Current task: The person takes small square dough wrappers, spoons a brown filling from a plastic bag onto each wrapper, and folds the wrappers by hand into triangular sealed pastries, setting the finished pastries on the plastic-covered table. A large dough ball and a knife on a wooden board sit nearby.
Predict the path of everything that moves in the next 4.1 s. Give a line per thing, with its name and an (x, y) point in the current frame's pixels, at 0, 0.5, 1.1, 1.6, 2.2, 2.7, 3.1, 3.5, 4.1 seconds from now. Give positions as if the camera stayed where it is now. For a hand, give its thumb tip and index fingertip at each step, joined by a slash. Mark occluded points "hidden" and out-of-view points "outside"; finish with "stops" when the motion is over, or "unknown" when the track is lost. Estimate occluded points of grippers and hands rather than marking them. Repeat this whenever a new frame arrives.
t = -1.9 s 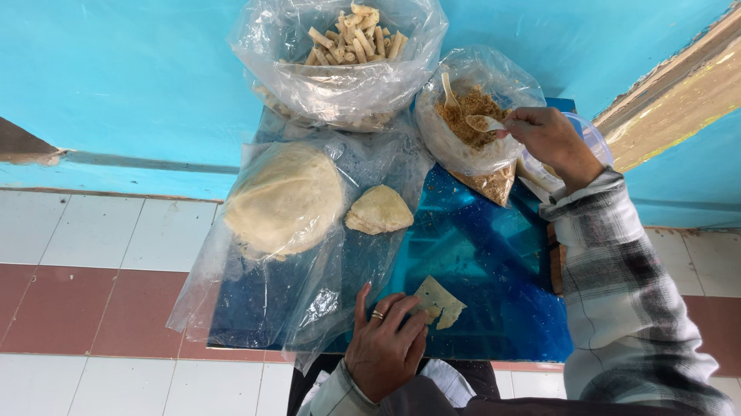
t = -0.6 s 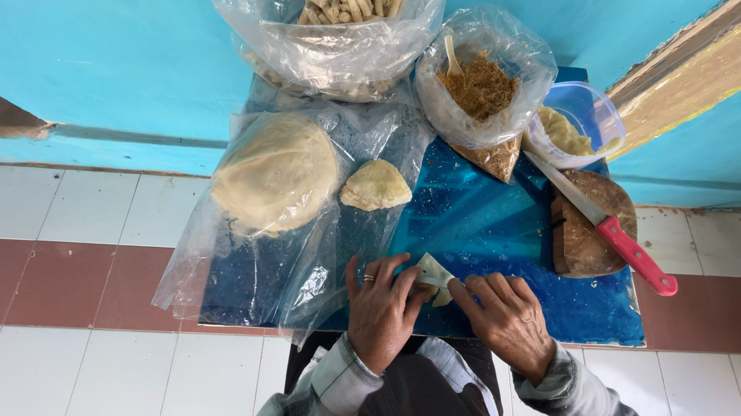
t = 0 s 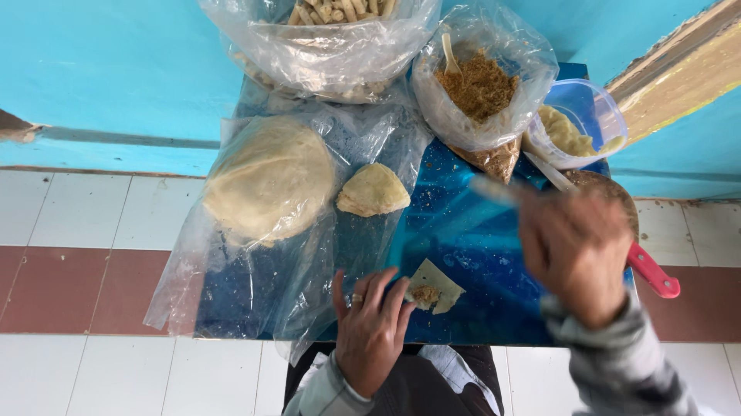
white plastic spoon: (498, 192) (466, 61) stops
left hand: (413, 308)/(404, 283) (410, 311)/(402, 292) (431, 334)/(433, 317) (432, 333)/(437, 312) (433, 337)/(435, 313) (433, 338)/(435, 313) (432, 337)/(434, 311) (432, 333)/(431, 311) (405, 307)/(398, 288)
right hand: (532, 212)/(521, 199) (620, 112)/(592, 99) (587, 153)/(567, 150) (473, 323)/(450, 285) (481, 312)/(451, 286) (480, 306)/(453, 287) (476, 317)/(447, 297) (483, 320)/(455, 301) (459, 298)/(470, 285)

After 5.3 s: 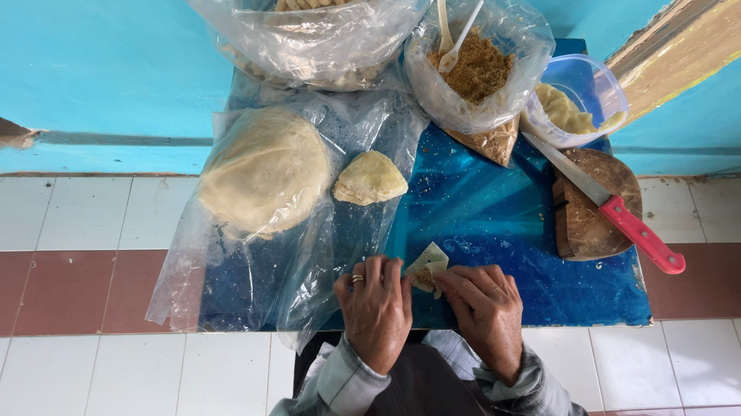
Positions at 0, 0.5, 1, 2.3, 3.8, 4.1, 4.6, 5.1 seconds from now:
left hand: (409, 279)/(399, 267) (413, 278)/(408, 277) (422, 277)/(422, 268) (425, 268)/(420, 265) (426, 279)/(430, 269) (427, 270)/(431, 264) stops
right hand: (444, 287)/(440, 271) (446, 290)/(437, 272) (445, 290)/(437, 273) (437, 273)/(442, 265) (440, 266)/(441, 260) (479, 229)/(472, 221) (563, 139)/(565, 123) (581, 142)/(570, 126)

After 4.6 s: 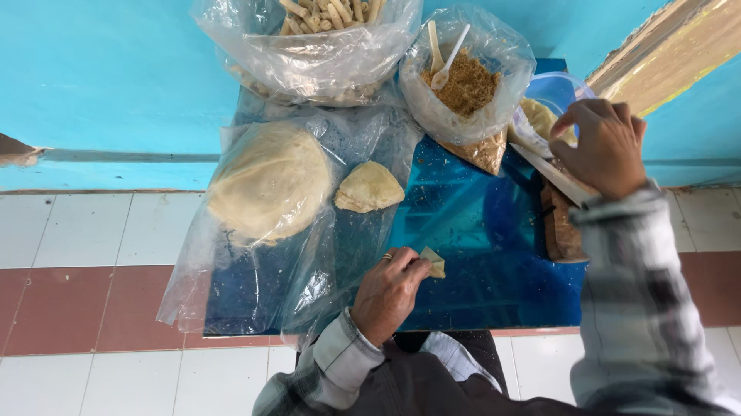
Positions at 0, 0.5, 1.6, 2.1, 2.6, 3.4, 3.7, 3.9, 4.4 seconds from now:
small dough wrapper with filling: (433, 263) (434, 264) (434, 265) (433, 264) (430, 263) (428, 257) (430, 255) (436, 252) (437, 246)
left hand: (427, 275)/(428, 267) (425, 273)/(428, 268) (424, 277)/(427, 267) (425, 275)/(427, 267) (422, 274)/(425, 261) (419, 265)/(426, 256) (422, 260)/(424, 250) (425, 256)/(427, 251) (429, 247)/(425, 243)
right hand: (549, 150)/(549, 135) (566, 152)/(555, 138) (457, 266)/(433, 247) (476, 265)/(441, 253) (437, 273)/(440, 264) (442, 263)/(435, 247) (444, 260)/(435, 252) (443, 247)/(442, 232) (439, 259)/(439, 229)

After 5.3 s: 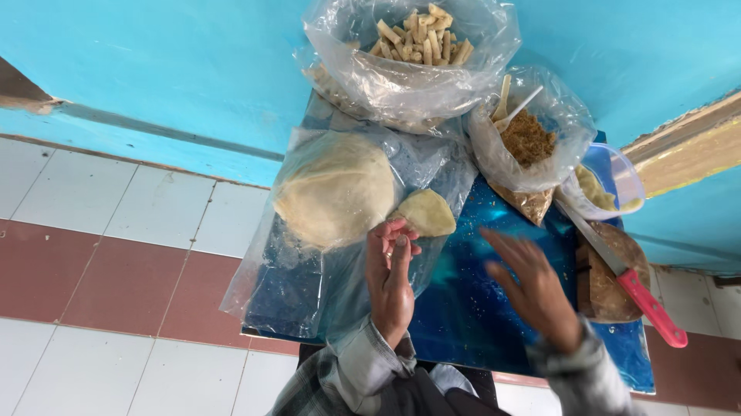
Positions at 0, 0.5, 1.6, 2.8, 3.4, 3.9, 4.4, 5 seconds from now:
clear plastic sheet: (383, 242) (391, 243) (383, 225) (389, 240) (387, 238) (387, 247) (397, 243) (397, 243)
small stack of cut dough wrappers: (424, 214) (416, 211) (416, 200) (423, 211) (422, 209) (427, 215) stops
left hand: (400, 239)/(402, 223) (435, 291)/(430, 268) (401, 232)/(400, 233) (422, 250)/(420, 249) (416, 251)/(416, 251) (419, 274)/(420, 270) (481, 233)/(488, 225) (602, 120)/(581, 93)
right hand: (491, 268)/(492, 228) (455, 246)/(476, 205) (427, 217)/(422, 185) (421, 284)/(421, 267) (424, 268)/(423, 254) (454, 292)/(445, 274) (551, 153)/(548, 145) (635, 87)/(554, 85)

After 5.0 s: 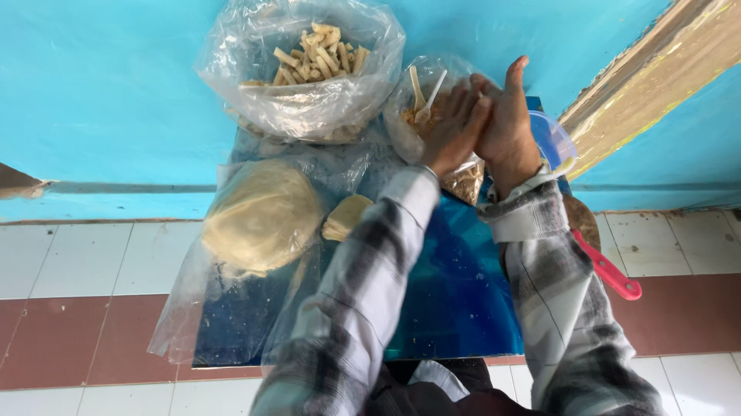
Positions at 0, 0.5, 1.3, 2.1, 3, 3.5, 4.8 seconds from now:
left hand: (501, 92)/(485, 69) (423, 36)/(415, 19) (363, 248)/(361, 238) (356, 291)/(357, 275) (360, 290)/(363, 271) (360, 282)/(369, 257) (366, 270)/(364, 248)
right hand: (527, 53)/(464, 66) (461, 139)/(455, 124) (461, 117)/(455, 110) (439, 301)/(404, 275) (462, 109)/(442, 101) (373, 227)/(368, 220) (370, 220)/(370, 215)

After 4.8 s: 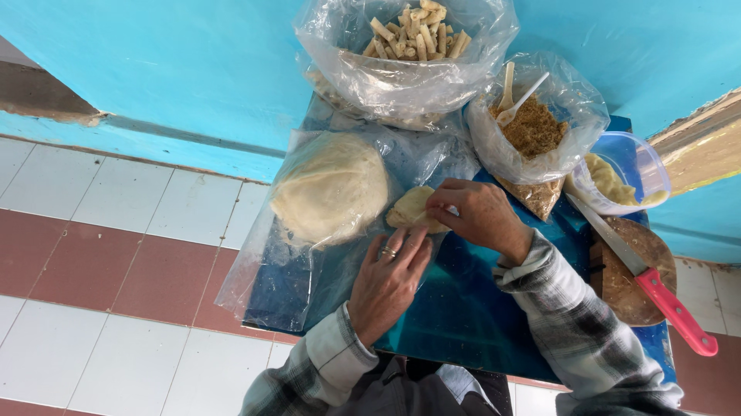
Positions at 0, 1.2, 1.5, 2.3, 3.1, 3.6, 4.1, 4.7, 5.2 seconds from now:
white plastic spoon: (520, 102) (520, 102) (520, 102) (520, 102) (520, 102) (520, 102) (520, 102) (520, 102) (516, 128)
small triangular dough wrapper: (417, 207) (467, 300) (472, 309) (474, 309) (472, 309) (473, 310) (469, 308) (472, 312) (474, 312)
left hand: (421, 264)/(424, 241) (443, 328)/(456, 310) (446, 332)/(454, 316) stops
right hand: (433, 214)/(434, 209) (495, 344)/(475, 313) (589, 274)/(589, 269) (598, 216)/(600, 195) (504, 320)/(474, 286) (506, 295)/(477, 280) (511, 328)/(471, 303) (584, 221)/(577, 201) (534, 126)/(523, 112)

